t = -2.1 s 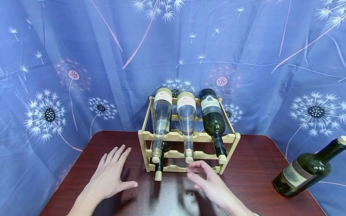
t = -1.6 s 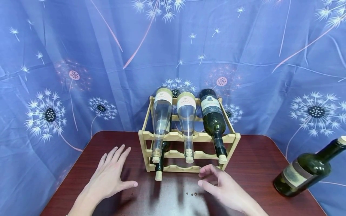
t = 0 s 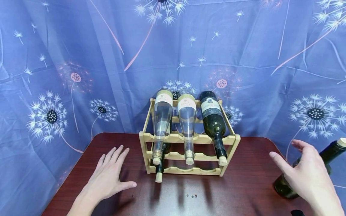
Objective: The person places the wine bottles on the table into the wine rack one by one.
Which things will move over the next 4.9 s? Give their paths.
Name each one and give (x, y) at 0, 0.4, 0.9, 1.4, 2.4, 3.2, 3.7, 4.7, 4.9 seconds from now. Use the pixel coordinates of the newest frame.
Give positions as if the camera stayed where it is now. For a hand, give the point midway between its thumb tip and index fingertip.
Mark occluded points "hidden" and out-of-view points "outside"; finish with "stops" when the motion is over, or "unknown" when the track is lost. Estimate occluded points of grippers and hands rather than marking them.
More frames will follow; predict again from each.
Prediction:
dark green wine bottle with brown-edged cream label: (296, 176) (296, 176) (296, 176) (302, 170) (302, 170) (291, 169) (287, 171) (262, 170) (258, 171)
right hand: (286, 146) (317, 142) (334, 140) (317, 160) (306, 167) (292, 167) (287, 164) (264, 168) (261, 171)

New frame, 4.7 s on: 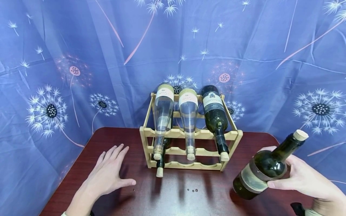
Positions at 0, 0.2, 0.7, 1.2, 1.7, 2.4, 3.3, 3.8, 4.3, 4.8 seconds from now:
dark green wine bottle with brown-edged cream label: (265, 167) (261, 169) (246, 170) (233, 170) (226, 173) (214, 177) (200, 183) (199, 184) (196, 187) (192, 188)
left hand: (134, 164) (134, 165) (137, 169) (141, 174) (149, 181) (165, 188) (175, 194) (176, 197) (169, 196) (165, 193)
right hand: (267, 165) (263, 167) (250, 168) (237, 168) (230, 170) (220, 174) (206, 180) (204, 183) (204, 182) (220, 181)

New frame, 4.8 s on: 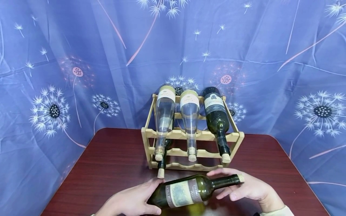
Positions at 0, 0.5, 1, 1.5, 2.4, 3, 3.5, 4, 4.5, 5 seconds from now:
dark green wine bottle with brown-edged cream label: (193, 190) (193, 194) (195, 200) (199, 200) hidden (214, 174) (213, 170) (217, 170) (219, 169) (216, 170)
left hand: (166, 194) (166, 195) (168, 198) (170, 197) (157, 200) (154, 195) (151, 191) (150, 189) unknown
right hand: (222, 183) (228, 188) (224, 201) (227, 205) unknown

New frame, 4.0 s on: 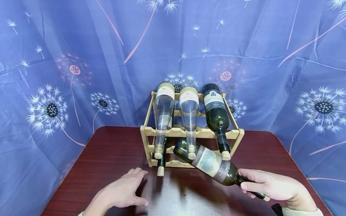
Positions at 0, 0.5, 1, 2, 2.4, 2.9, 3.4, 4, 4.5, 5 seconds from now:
dark green wine bottle with brown-edged cream label: (217, 167) (219, 167) (216, 168) (202, 165) (199, 163) (194, 159) (192, 154) (188, 146) (188, 140) (187, 136)
right hand: (245, 186) (248, 186) (244, 190) (219, 191) (211, 189) (205, 187) (200, 183) (193, 172) (191, 161) (193, 156)

